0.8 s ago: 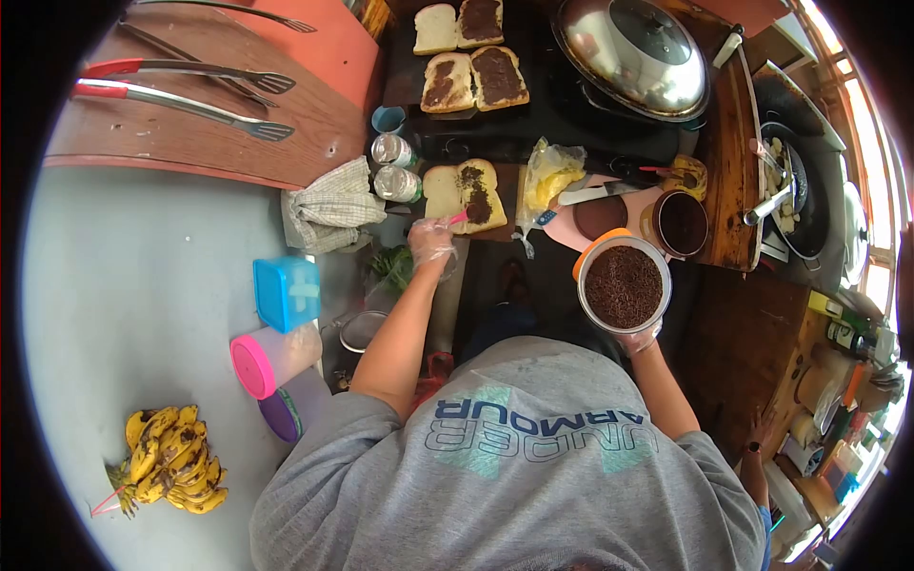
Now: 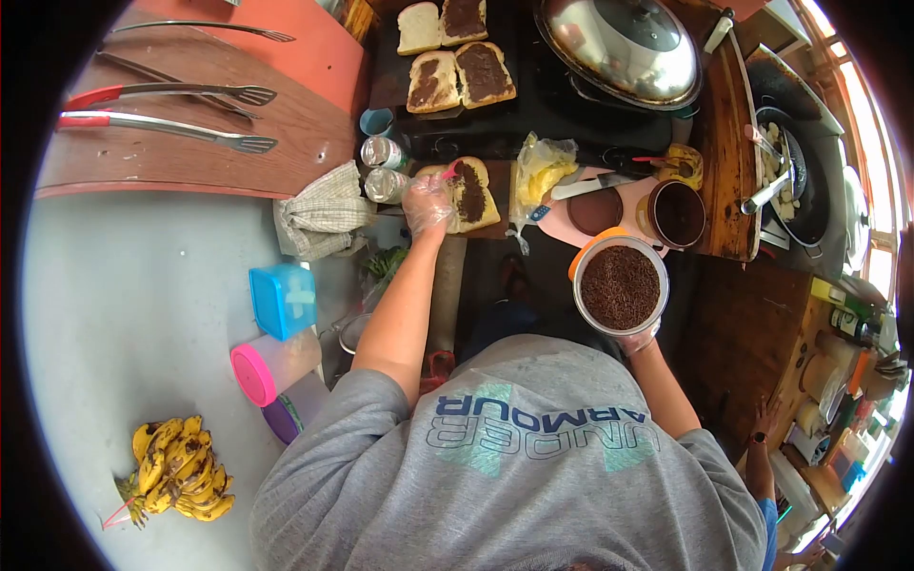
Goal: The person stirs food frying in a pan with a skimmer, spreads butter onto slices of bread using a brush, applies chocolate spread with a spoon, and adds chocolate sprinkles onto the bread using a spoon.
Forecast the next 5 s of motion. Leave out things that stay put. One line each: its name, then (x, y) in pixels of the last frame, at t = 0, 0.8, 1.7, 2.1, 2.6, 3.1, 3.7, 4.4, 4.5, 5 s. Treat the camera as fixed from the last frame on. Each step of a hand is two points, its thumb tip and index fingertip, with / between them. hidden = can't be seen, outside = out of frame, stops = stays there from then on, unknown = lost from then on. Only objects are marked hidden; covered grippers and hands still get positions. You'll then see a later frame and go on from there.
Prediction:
pink plastic spoon: (451, 170) (451, 188) (525, 239) (512, 250) (449, 213) (456, 214) (444, 186) (441, 211) (441, 217) (452, 199)
round plastic container of chocolate sprinkles: (620, 285) (619, 283) (571, 260) (531, 235) (534, 233) (583, 257) (600, 272) stops
left hand: (439, 175)/(435, 184) (436, 195)/(434, 203) (486, 227)/(482, 228) (494, 240)/(489, 266) (425, 210)/(430, 224) (443, 213)/(446, 224) (432, 187)/(437, 202) (427, 213)/(427, 225) (428, 219)/(427, 228) (439, 202)/(438, 212)
right hand: (650, 269)/(624, 252) (654, 263)/(621, 248) (619, 242)/(577, 233) (589, 218)/(545, 209) (587, 219)/(547, 211) (631, 255)/(586, 237) (639, 257)/(600, 245) stops

